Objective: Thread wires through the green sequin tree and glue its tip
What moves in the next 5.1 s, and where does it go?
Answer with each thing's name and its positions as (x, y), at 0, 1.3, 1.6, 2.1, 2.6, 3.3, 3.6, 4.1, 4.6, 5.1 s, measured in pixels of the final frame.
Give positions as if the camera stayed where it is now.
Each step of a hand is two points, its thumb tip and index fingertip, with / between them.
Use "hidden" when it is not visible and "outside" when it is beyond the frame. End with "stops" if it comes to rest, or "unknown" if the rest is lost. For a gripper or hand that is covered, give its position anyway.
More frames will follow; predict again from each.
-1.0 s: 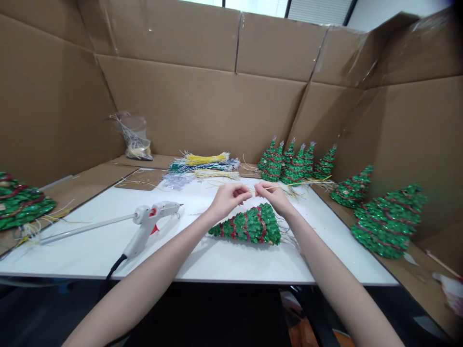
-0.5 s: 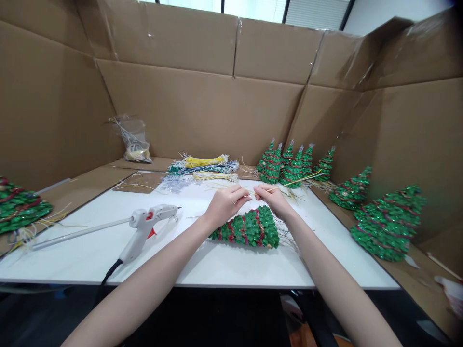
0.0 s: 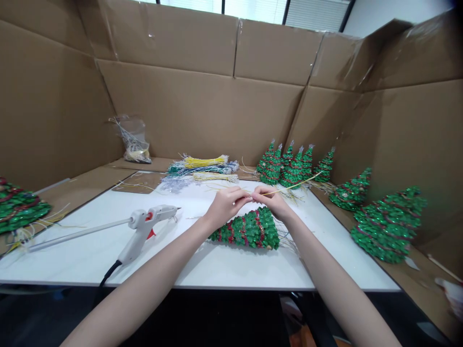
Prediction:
yellow and white LED wire: (285, 187) (271, 183) (267, 184) (256, 191) (247, 192) (226, 196) (225, 197) (219, 200) stops
left hand: (252, 199)/(252, 200) (243, 188)/(240, 195) (236, 189)/(238, 189) (241, 191)/(238, 198) (235, 190)/(238, 193) (241, 191)/(246, 192) (241, 191)/(246, 192) (248, 196)/(249, 199) stops
right hand: (251, 195)/(255, 202) (274, 177)/(276, 189) (273, 177)/(273, 188) (268, 179)/(266, 189) (261, 185)/(260, 192) (257, 190)/(255, 198) (257, 192)/(258, 200) (255, 195)/(255, 204) stops

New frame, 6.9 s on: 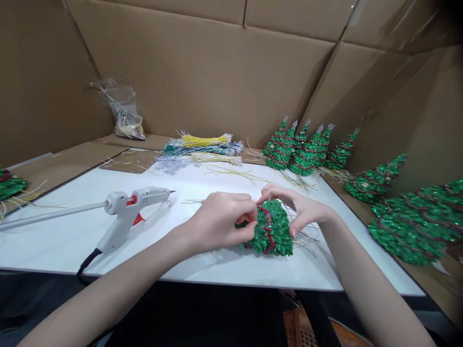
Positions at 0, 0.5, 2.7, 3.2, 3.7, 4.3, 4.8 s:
green sequin tree with red garland: (262, 229) (263, 237) hidden (255, 231) (254, 230) (253, 228) (246, 229)
yellow and white LED wire: (216, 214) (221, 225) (252, 239) (248, 235) (248, 231) (247, 231) (225, 231)
left hand: (249, 224)/(250, 228) (249, 240)/(257, 244) (246, 242)/(260, 243) (243, 234)/(255, 233) (243, 231)/(255, 232) (243, 232)/(254, 229) (209, 235)/(220, 230)
right hand: (293, 241)/(259, 206) (302, 245)/(264, 212) unknown

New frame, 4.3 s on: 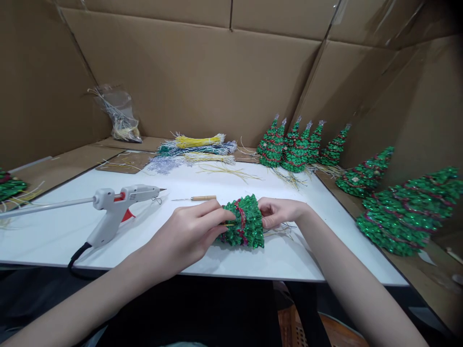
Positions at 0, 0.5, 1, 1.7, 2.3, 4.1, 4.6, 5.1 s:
yellow and white LED wire: (227, 224) (206, 224) (207, 223) (208, 224) (209, 224) (225, 226) (231, 227) (230, 227)
left hand: (223, 225)/(234, 222) (190, 228)/(201, 223) (158, 233)/(173, 228) (152, 237)/(170, 230) (146, 234)/(168, 230) (197, 225)/(214, 222) (218, 228)/(231, 225) (217, 230)/(229, 226)

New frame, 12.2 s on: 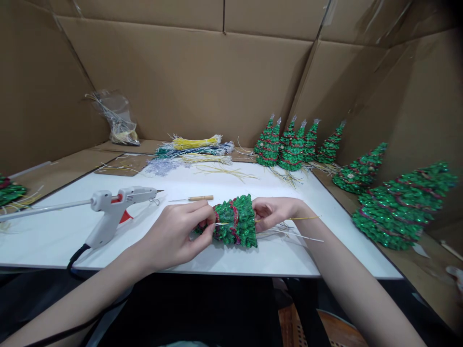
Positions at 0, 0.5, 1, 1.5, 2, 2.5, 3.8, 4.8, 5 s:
green sequin tree with red garland: (229, 222) (230, 222) (231, 222) (227, 221) (222, 213) (224, 214) (227, 214) (219, 215) (218, 214)
yellow and white LED wire: (273, 226) (274, 228) (274, 228) (271, 230) (264, 229) (264, 232) (265, 230) (268, 232) (267, 233)
left hand: (211, 225)/(210, 230) (213, 225)/(209, 233) (215, 225)/(211, 233) (210, 221)/(204, 230) (204, 211)/(202, 217) (205, 215)/(200, 220) (211, 216)/(204, 220) (82, 246)/(76, 247) (110, 229)/(103, 224)

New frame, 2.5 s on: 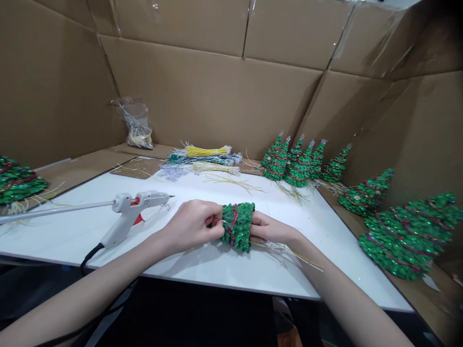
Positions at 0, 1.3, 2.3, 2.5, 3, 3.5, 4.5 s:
white hot glue gun: (133, 210) (133, 210) (133, 210) (133, 210) (136, 213) (155, 241) (178, 256)
left hand: (216, 225)/(211, 229) (222, 226)/(215, 229) (98, 245)/(92, 245) (124, 230)/(117, 224) (144, 225)/(136, 228) (164, 254)/(163, 258) (175, 259)/(177, 264)
right hand: (239, 232)/(249, 239) (242, 232)/(250, 239) (242, 234)/(257, 238) (241, 233)/(254, 238) (242, 233)/(253, 235) (238, 232)/(233, 235) (240, 233)/(250, 237)

